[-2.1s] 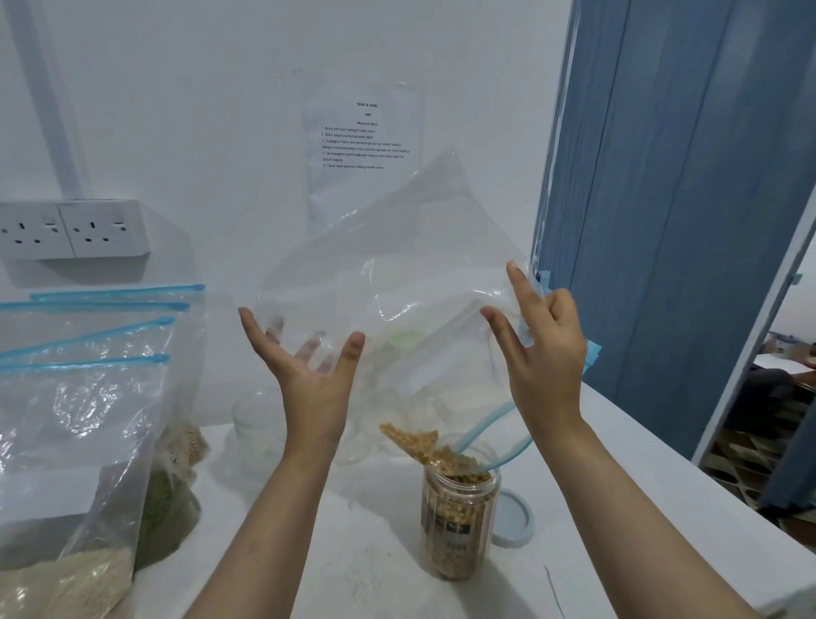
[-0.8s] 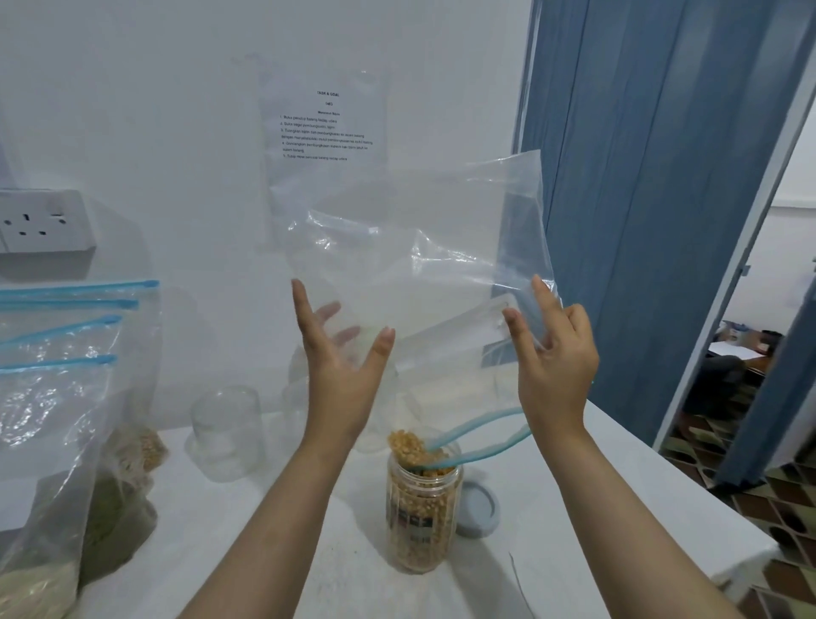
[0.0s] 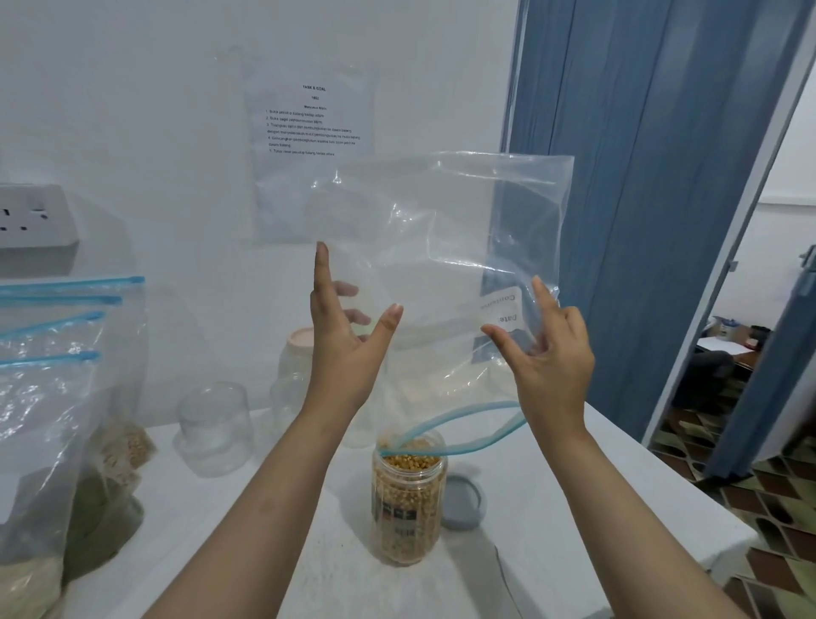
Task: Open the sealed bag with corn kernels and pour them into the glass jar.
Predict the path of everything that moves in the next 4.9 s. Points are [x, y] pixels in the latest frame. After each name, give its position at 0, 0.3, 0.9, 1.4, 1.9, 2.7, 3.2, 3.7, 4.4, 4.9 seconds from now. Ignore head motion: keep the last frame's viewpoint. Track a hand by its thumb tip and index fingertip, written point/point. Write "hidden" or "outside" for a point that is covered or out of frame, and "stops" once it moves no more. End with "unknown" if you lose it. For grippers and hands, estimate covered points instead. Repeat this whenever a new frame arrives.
clear zip bag for corn: [446, 294] [449, 294] [454, 300] [464, 296] [464, 293] [464, 297] [460, 293] [542, 391] [563, 481] [536, 478]
long white box: [440, 387] [440, 387] [440, 387] [440, 387] [440, 387] [440, 387] [440, 387] [440, 387] [440, 387] [459, 385]
left hand: [397, 303]/[317, 245] [400, 303]/[320, 244] [409, 380]/[354, 310] [389, 378]/[358, 319] [391, 423]/[393, 366] [390, 424]/[394, 373] [385, 416]/[390, 375] [445, 368]/[454, 360] [514, 437]/[483, 385] [487, 449]/[447, 411]
right hand: [491, 326]/[537, 280] [495, 325]/[538, 283] [496, 331]/[537, 289] [505, 329]/[547, 292] [508, 323]/[551, 287] [511, 324]/[552, 289] [507, 320]/[538, 288] [603, 368]/[608, 333] [561, 383]/[567, 357] [506, 390]/[495, 364]

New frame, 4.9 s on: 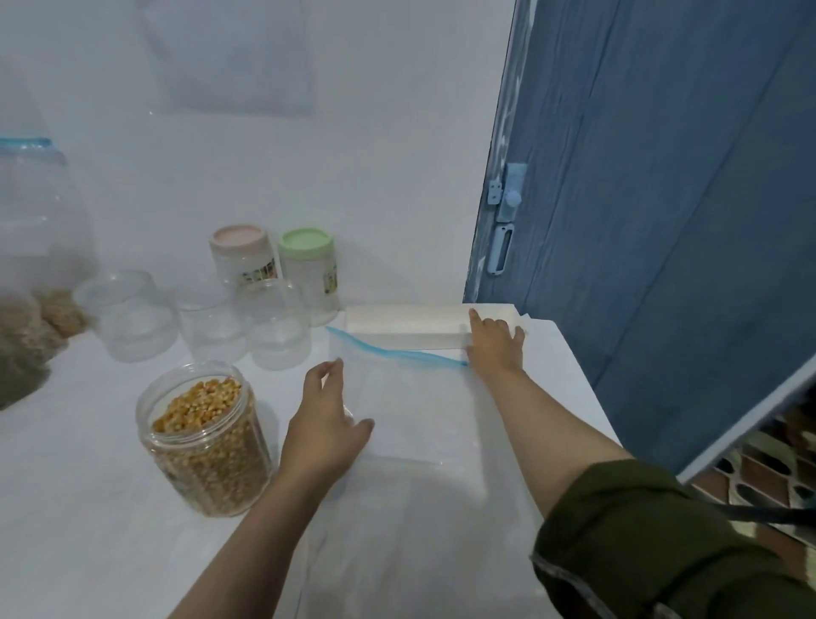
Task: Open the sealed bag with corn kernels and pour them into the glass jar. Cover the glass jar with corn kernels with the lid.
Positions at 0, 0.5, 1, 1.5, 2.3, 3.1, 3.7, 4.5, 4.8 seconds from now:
clear zip bag for corn: [414, 472] [436, 472] [476, 477] [469, 470] stops
clear jar of corn kernels: [208, 442] [208, 442] [208, 442] [208, 442] [211, 451] [184, 460] [193, 461] [183, 461] [175, 460]
light blue jar lid: [314, 465] [314, 465] [314, 465] [314, 465] [313, 455] [164, 396] [181, 401] [175, 404] [169, 404]
long white box: [431, 325] [465, 334] [483, 423] [492, 402] [544, 415] stops
left hand: [369, 416]/[338, 357] [394, 416]/[362, 362] [438, 477]/[415, 435] [427, 486]/[408, 440] [183, 424]/[162, 362] [138, 402]/[163, 367] [114, 398]/[172, 363] [122, 401]/[159, 378] [144, 392]/[176, 358]
right hand: [478, 346]/[476, 308] [501, 356]/[507, 313] [472, 462]/[474, 407] [480, 447]/[480, 402] [286, 470]/[324, 427] [185, 391]/[221, 354] [246, 374]/[243, 370] [259, 374]/[235, 367] [220, 380]/[225, 359]

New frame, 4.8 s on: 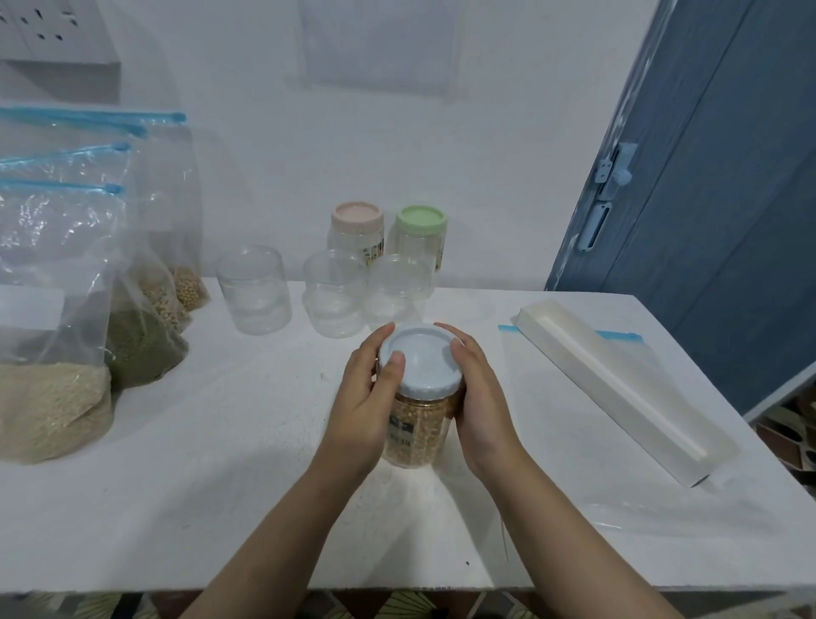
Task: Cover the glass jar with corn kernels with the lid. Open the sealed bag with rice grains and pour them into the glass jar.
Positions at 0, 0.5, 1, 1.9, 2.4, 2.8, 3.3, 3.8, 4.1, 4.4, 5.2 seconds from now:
clear jar of corn kernels: [417, 411] [404, 388] [292, 166] [266, 235] [268, 247] stops
light blue jar lid: [422, 360] [403, 333] [283, 96] [259, 202] [262, 212] stops
empty clear labelled jar: [356, 246] [356, 246] [356, 246] [356, 246] [356, 246] [355, 251] [342, 236] [322, 251] [323, 385] [318, 436] [276, 466]
pink jar lid: [357, 214] [357, 214] [357, 214] [357, 214] [357, 214] [356, 215] [345, 197] [324, 201] [317, 328] [315, 379] [291, 393]
left hand: [396, 350]/[396, 322] [380, 326]/[383, 290] [256, 101]/[260, 60] [245, 204]/[251, 185] [258, 193]/[261, 170] [343, 206]/[342, 196] [319, 189]/[329, 174] [280, 176]/[299, 149] [270, 310]/[290, 289] [265, 355]/[293, 344] [264, 435]/[255, 368]
right hand: [448, 340]/[431, 323] [426, 324]/[419, 296] [312, 93]/[308, 66] [272, 193]/[276, 190] [292, 181]/[300, 180] [363, 202]/[380, 195] [344, 197]/[360, 170] [331, 202]/[345, 156] [322, 324]/[329, 282] [325, 379]/[329, 341] [305, 419]/[346, 362]

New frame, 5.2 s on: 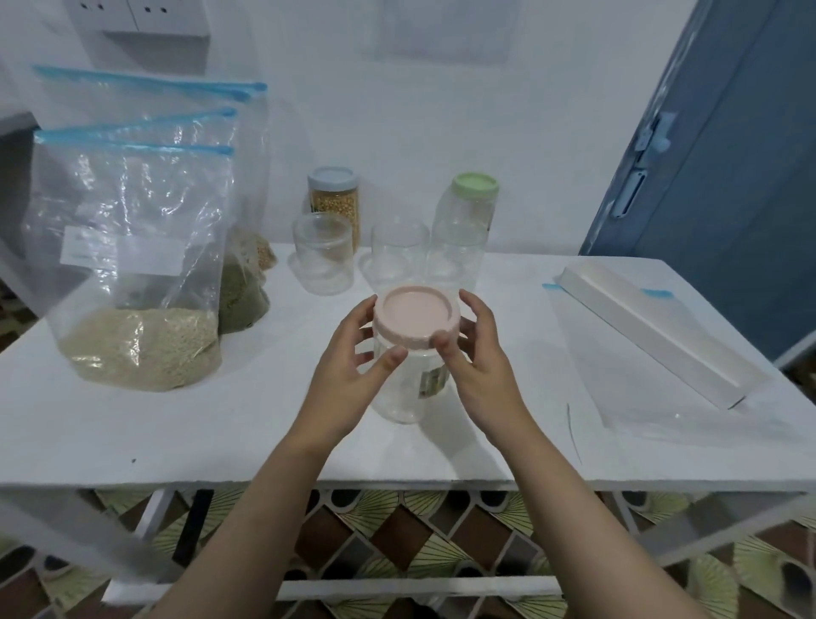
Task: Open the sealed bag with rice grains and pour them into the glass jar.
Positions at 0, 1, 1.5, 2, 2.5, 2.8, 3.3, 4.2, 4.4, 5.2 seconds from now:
empty clear labelled jar: [411, 370] [418, 375] [421, 380] [434, 371] [459, 338] [460, 336] [450, 334] stops
pink jar lid: [416, 314] [423, 318] [430, 321] [452, 294] [513, 352] [507, 359] hidden hidden hidden [499, 359]
zip bag of rice: [131, 259] [131, 259] [131, 259] [131, 259] [131, 259] [131, 259] [131, 259] [145, 270] [140, 272] [296, 302]
left hand: [405, 342]/[381, 295] [406, 355]/[388, 308] [406, 358]/[387, 306] [419, 345]/[413, 306] [464, 321]/[429, 290] [466, 318]/[428, 287] [263, 245]/[241, 214] [76, 246]/[23, 210] [53, 250]/[8, 214] [202, 292]/[154, 249]
right hand: [439, 329]/[454, 292] [434, 336]/[455, 294] [440, 336]/[450, 291] [476, 313]/[472, 271] [518, 355]/[530, 336] [513, 365]/[532, 336] [429, 257]/[418, 228] [162, 238]/[198, 192] [145, 235]/[190, 185] [336, 271]/[372, 190]

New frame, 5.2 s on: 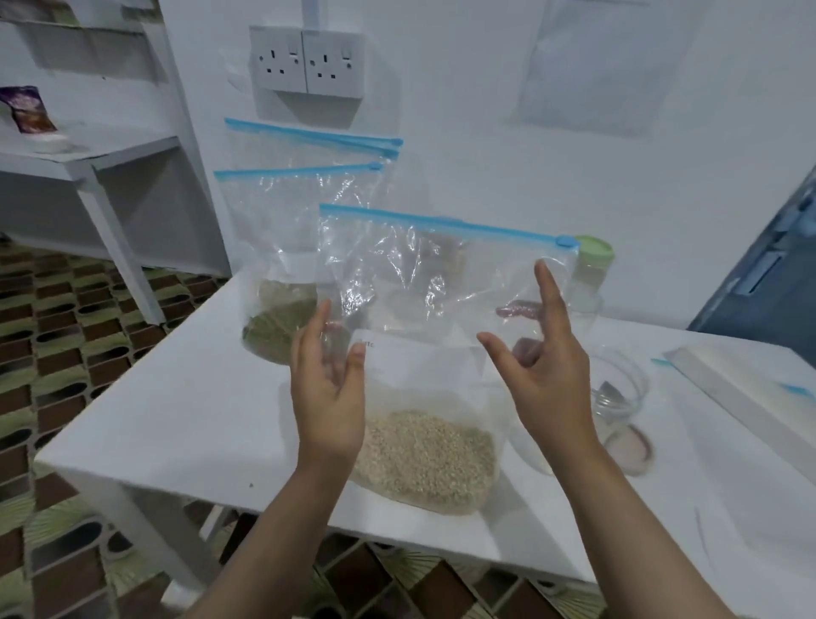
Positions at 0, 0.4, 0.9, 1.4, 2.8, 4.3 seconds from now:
zip bag of rice: [431, 357] [445, 376] [447, 384] [462, 387] [456, 369] [359, 352]
left hand: [358, 341]/[330, 298] [417, 354]/[404, 314] [540, 267]/[544, 252] [553, 267]/[554, 255] [407, 333]/[406, 293] [298, 316]/[270, 287]
right hand: [485, 337]/[538, 265] [533, 304]/[587, 241] [565, 291]/[572, 247] [560, 293]/[560, 258] [474, 273]/[466, 224] [402, 267]/[457, 204]

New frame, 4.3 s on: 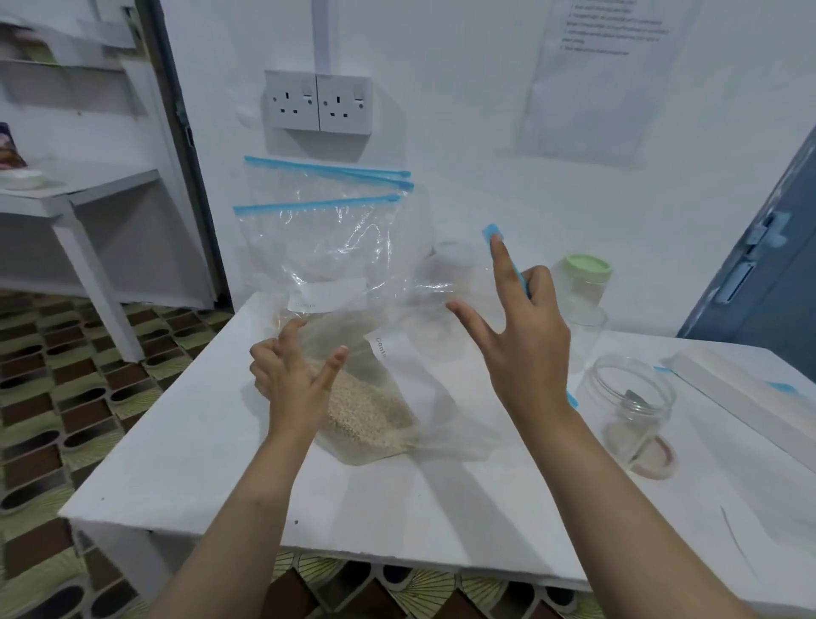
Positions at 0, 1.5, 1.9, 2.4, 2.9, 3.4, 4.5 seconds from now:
zip bag of rice: [408, 376] [416, 377] [430, 380] [466, 300] [512, 245] [536, 248] [581, 237]
left hand: [346, 345]/[305, 318] [328, 347]/[290, 313] [345, 330]/[305, 303] [383, 223]/[328, 188] [429, 133]/[371, 91] [473, 125]/[415, 75] [540, 86]/[488, 22]
right hand: [456, 294]/[504, 234] [479, 323]/[535, 269] [487, 322]/[510, 261] [563, 248]/[624, 188] [633, 198]/[698, 129] [650, 226]/[732, 156] [684, 245]/[808, 181]

